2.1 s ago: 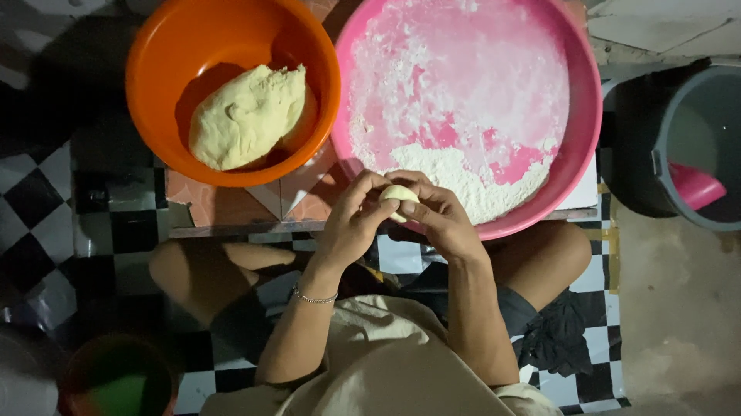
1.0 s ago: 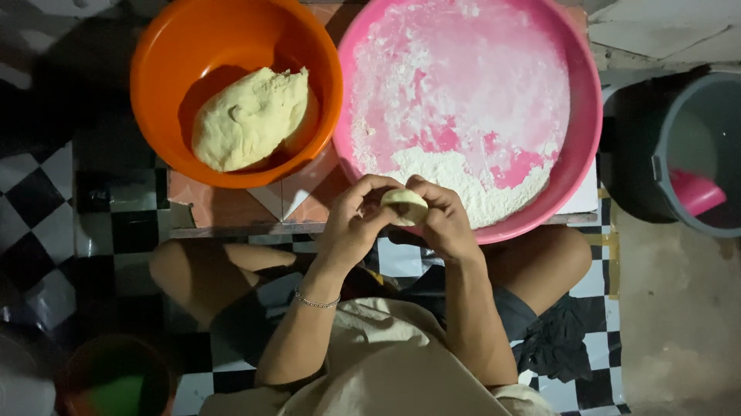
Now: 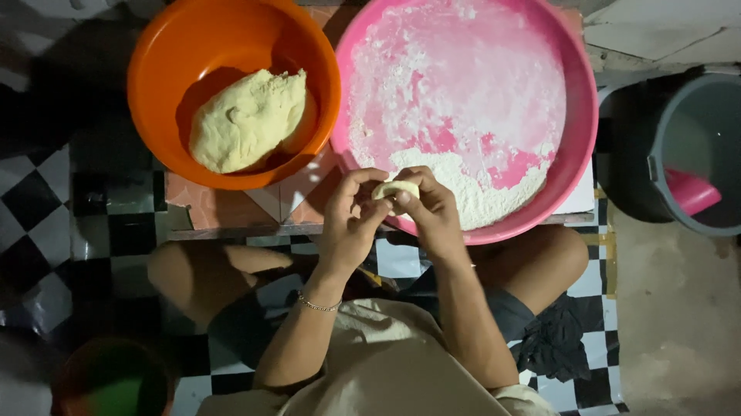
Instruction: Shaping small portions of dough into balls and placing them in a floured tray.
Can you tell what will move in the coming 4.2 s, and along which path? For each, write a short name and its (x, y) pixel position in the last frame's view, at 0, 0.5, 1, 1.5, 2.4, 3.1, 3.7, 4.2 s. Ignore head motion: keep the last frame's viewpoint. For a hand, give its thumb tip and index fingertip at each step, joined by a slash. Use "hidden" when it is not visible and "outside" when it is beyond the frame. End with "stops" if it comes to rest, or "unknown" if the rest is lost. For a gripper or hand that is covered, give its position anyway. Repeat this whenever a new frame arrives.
left hand: (390, 203)/(386, 175) (397, 200)/(383, 170) (394, 200)/(388, 188) (397, 207)/(395, 184) (391, 204)/(392, 176) (397, 200)/(391, 190) (389, 190)/(378, 185) (393, 198)/(382, 177)
right hand: (394, 191)/(398, 200) (389, 197)/(411, 164) (390, 195)/(390, 177) (400, 198)/(395, 186) (390, 205)/(394, 182) (401, 197)/(400, 177) (405, 191)/(397, 180) (392, 195)/(390, 180)

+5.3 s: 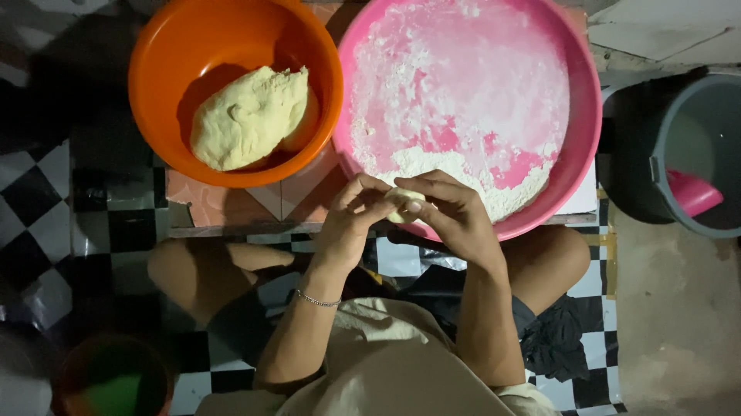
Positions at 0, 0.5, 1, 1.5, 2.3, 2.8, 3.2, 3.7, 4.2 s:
right hand: (407, 203)/(399, 185) (405, 206)/(404, 187) (402, 206)/(399, 190) (403, 201)/(400, 178) (408, 201)/(411, 176) (409, 202)/(408, 179) (406, 205)/(401, 182) stops

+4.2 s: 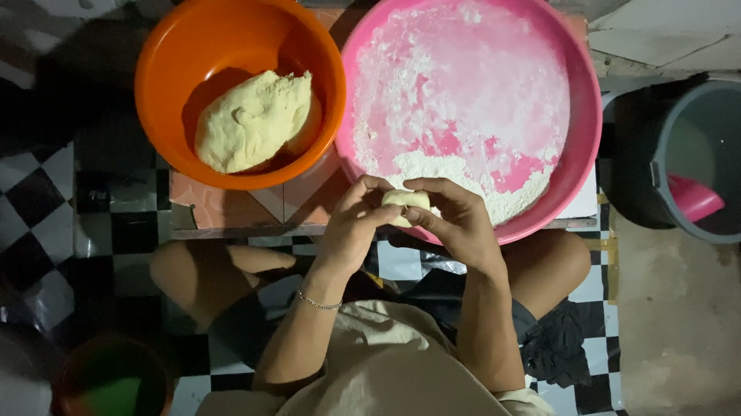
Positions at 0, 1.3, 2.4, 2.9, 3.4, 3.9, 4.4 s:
left hand: (404, 207)/(393, 190) (397, 202)/(397, 181) (410, 203)/(410, 204) (405, 199)/(401, 200) (392, 201)/(393, 195) (389, 205)/(399, 185) (393, 204)/(405, 182)
right hand: (401, 215)/(403, 183) (400, 215)/(404, 190) (416, 197)/(407, 183) (409, 208)/(404, 185) (416, 204)/(408, 186) (413, 204)/(420, 170) (413, 210)/(406, 195)

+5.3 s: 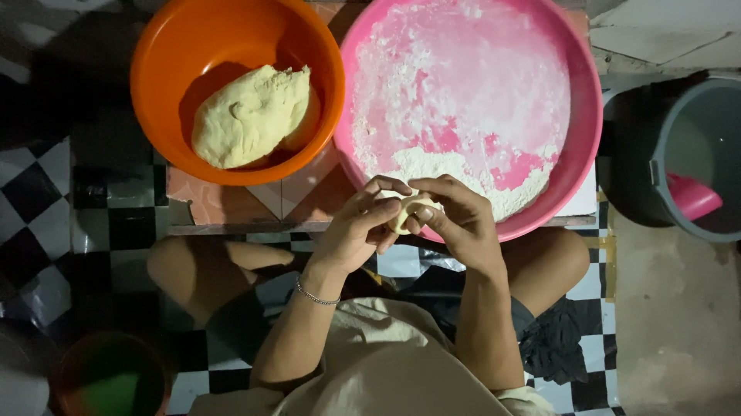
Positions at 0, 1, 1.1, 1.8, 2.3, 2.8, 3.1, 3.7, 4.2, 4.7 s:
left hand: (397, 205)/(410, 187) (400, 213)/(410, 171) (399, 211)/(410, 168) (396, 211)/(413, 163) (393, 215)/(408, 163) (396, 218)/(408, 161) (390, 219)/(403, 165) (392, 213)/(404, 160) (397, 202)/(411, 161) (399, 201)/(416, 167)
right hand: (417, 208)/(407, 192) (417, 216)/(409, 191) (418, 216)/(407, 199) (417, 213)/(406, 200) (413, 223)/(405, 197) (415, 220)/(405, 205) (416, 220)/(407, 201) (416, 213)/(410, 198) stops

